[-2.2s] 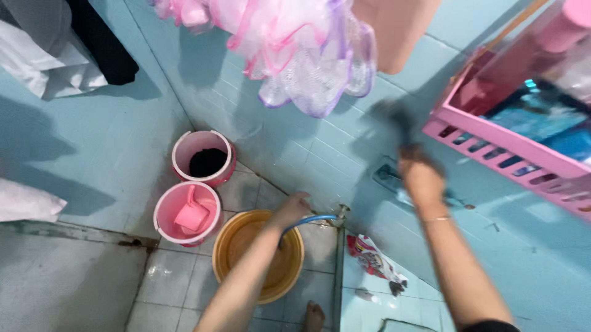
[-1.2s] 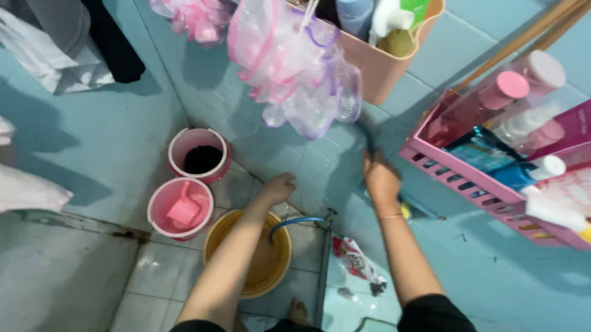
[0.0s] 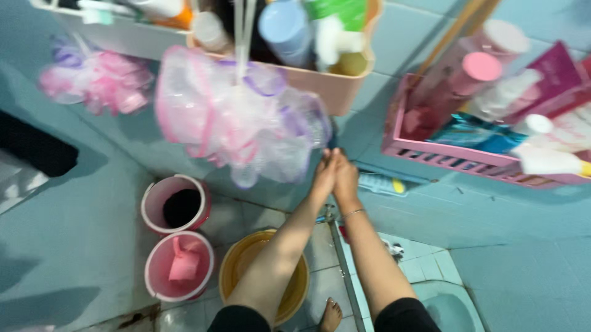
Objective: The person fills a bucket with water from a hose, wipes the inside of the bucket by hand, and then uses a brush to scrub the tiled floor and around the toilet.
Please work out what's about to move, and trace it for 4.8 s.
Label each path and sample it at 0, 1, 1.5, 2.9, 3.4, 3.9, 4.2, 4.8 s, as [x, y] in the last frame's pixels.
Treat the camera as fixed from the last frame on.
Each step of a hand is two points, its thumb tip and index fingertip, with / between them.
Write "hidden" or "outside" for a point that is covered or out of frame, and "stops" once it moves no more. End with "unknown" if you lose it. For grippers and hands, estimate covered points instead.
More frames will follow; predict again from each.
blue long-handled scrub brush: [332, 148] [329, 157] [350, 177] [410, 183] [424, 171] [413, 168] [446, 174] [438, 186]
pink plastic basket of toiletries: [489, 143] [489, 143] [489, 143] [489, 143] [489, 143] [489, 143] [341, 139] [412, 108]
left hand: [340, 149]/[344, 158] [335, 165]/[338, 174] [366, 177]/[363, 163] [427, 189]/[419, 194] [438, 182]/[427, 182] [427, 182]/[415, 183] [386, 173]/[366, 157] [367, 132]/[308, 116]
right hand: [330, 152]/[334, 158] [339, 168]/[338, 171] [362, 172]/[359, 174] [410, 191]/[410, 194] [411, 179]/[409, 188] [413, 180]/[410, 187] [443, 174]/[433, 192] [438, 187]/[446, 181]

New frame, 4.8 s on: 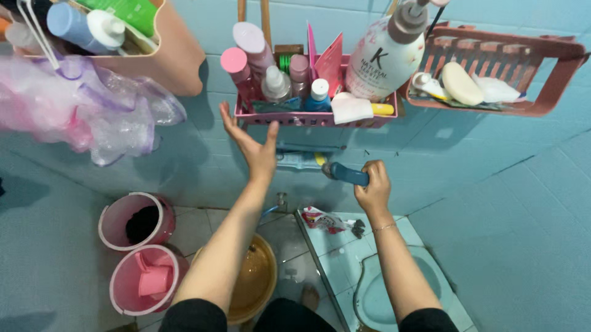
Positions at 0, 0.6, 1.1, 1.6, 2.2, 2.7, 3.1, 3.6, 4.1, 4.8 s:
blue long-handled scrub brush: [358, 177] [355, 125] [350, 130] [342, 156] [354, 165] [332, 180] [346, 171] [363, 189] [355, 188] [367, 175]
pink plastic basket of toiletries: [316, 100] [312, 82] [307, 85] [264, 114] stops
left hand: [278, 123]/[218, 107] [275, 88]/[252, 79] [270, 93]/[240, 73] [237, 113]/[241, 104] [297, 171]/[300, 173] [308, 172]/[308, 178] [299, 161]/[304, 175] [317, 180]/[320, 190] [328, 185]/[325, 187] [333, 182]/[334, 180]
right hand: [359, 179]/[364, 171] [359, 124]/[369, 102] [355, 131]/[363, 101] [340, 160]/[345, 153] [345, 162]/[356, 165] [323, 179]/[333, 183] [334, 174]/[339, 179] [364, 180]/[354, 188] [378, 177]/[363, 184] [362, 167]/[359, 179]

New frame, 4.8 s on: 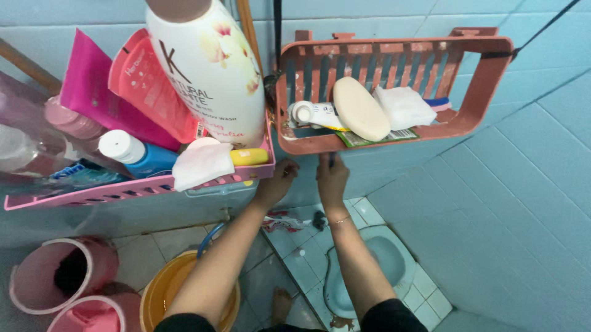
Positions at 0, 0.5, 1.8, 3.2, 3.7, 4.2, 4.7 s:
blue long-handled scrub brush: [331, 160] [355, 162] [267, 170] hidden hidden outside [28, 94]
left hand: [294, 171]/[295, 167] [292, 174]/[293, 170] [259, 175]/[262, 183] [144, 186]/[149, 187] [96, 183]/[101, 178] [21, 159]/[33, 159] [5, 144]/[16, 141]
right hand: [324, 153]/[323, 165] [359, 134]/[351, 145] [266, 168]/[260, 182] [152, 139]/[156, 127] [92, 108]/[105, 102] outside [3, 92]/[17, 77]

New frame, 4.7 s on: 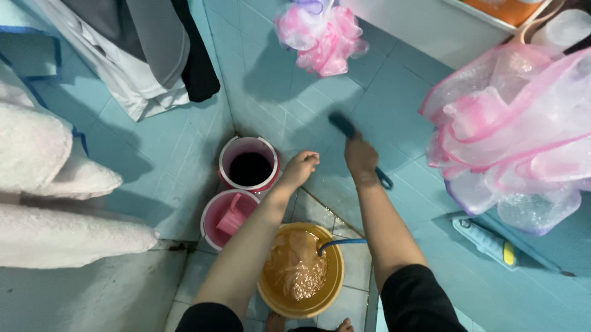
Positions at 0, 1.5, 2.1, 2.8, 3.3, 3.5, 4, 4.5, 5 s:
blue long-handled scrub brush: [356, 143] [457, 202] [510, 299] [361, 258] [261, 307] [282, 293] outside outside [368, 328]
blue water hose: [339, 242] [339, 242] [339, 242] [339, 242] [339, 242] [339, 242] [339, 242] [326, 223] [324, 224]
left hand: [315, 157]/[317, 156] [372, 215]/[375, 212] [415, 242]/[414, 240] [349, 239]/[350, 242] [256, 282]/[264, 287] [281, 281]/[282, 289] [295, 270]/[293, 269] [307, 241]/[296, 228] [307, 235]/[306, 230]
right hand: [348, 135]/[359, 131] [447, 207]/[454, 212] [518, 293]/[503, 292] [360, 245]/[358, 238] [267, 328]/[265, 317] [277, 319]/[276, 316] outside outside [309, 260]/[305, 265]

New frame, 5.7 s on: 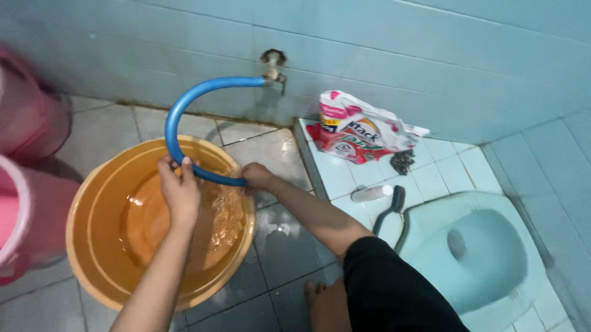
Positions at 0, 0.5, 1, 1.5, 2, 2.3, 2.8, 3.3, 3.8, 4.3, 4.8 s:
blue water hose: [172, 134] [209, 134] [219, 146] [215, 146] [212, 152] [216, 143] [223, 142] [221, 151] [220, 159] [225, 159] [215, 152]
red and white detergent bag: [362, 129] [360, 128] [323, 114] [274, 131] [276, 147] [246, 135] [252, 140] stops
dark steel wool scourer: [402, 161] [402, 161] [402, 161] [402, 161] [402, 161] [402, 161] [403, 156] [395, 164] [279, 162] stops
small white-capped bottle: [371, 194] [371, 194] [371, 194] [371, 194] [371, 194] [371, 194] [371, 194] [371, 194] [371, 194] [332, 162] [273, 141]
left hand: [189, 159]/[182, 156] [229, 168]/[224, 167] [236, 163]/[190, 150] [230, 158]/[190, 146] [222, 176]/[219, 171] [230, 177]/[226, 170] [259, 187]/[252, 180] [260, 201]/[253, 191] [258, 204]/[251, 193] [262, 202]/[255, 192] [262, 204]/[257, 203]
right hand: [242, 181]/[240, 186] [385, 122]/[396, 93] [346, 97]/[350, 89] [301, 132]/[299, 127] [274, 127]/[269, 117] [249, 114]/[247, 102] [391, 158]/[403, 141] [405, 162]/[406, 151] [342, 169]/[339, 142] [340, 169]/[340, 156] [286, 141]/[282, 126]

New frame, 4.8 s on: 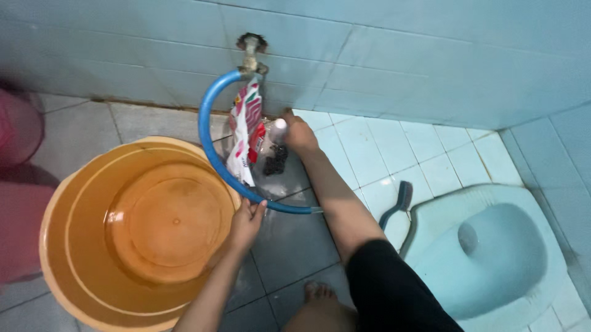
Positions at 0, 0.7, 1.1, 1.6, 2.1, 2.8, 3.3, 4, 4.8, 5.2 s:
blue long-handled scrub brush: [390, 214] [429, 216] [409, 199] [420, 179] [388, 153] [409, 140] [407, 181] [478, 155] [557, 173] [450, 203]
blue water hose: [209, 152] [208, 142] [210, 145] [213, 150] [204, 145] [203, 147] [205, 148] [223, 146] [229, 158] [218, 147]
left hand: [264, 204]/[259, 203] [289, 198]/[283, 191] [271, 203]/[264, 195] [273, 204]/[267, 196] [277, 196]/[281, 196] [276, 191]/[281, 185] [278, 190]/[281, 183] [298, 190]/[297, 181] [303, 189]/[306, 184] [296, 193]/[300, 188]
right hand: [289, 135]/[284, 118] [419, 215]/[431, 209] [392, 201]/[399, 190] [406, 180]/[406, 193] [373, 151]/[374, 160] [388, 143]/[385, 135] [388, 190]/[387, 188] [457, 160]/[462, 167] [538, 174]/[541, 175] [434, 210]/[439, 203]

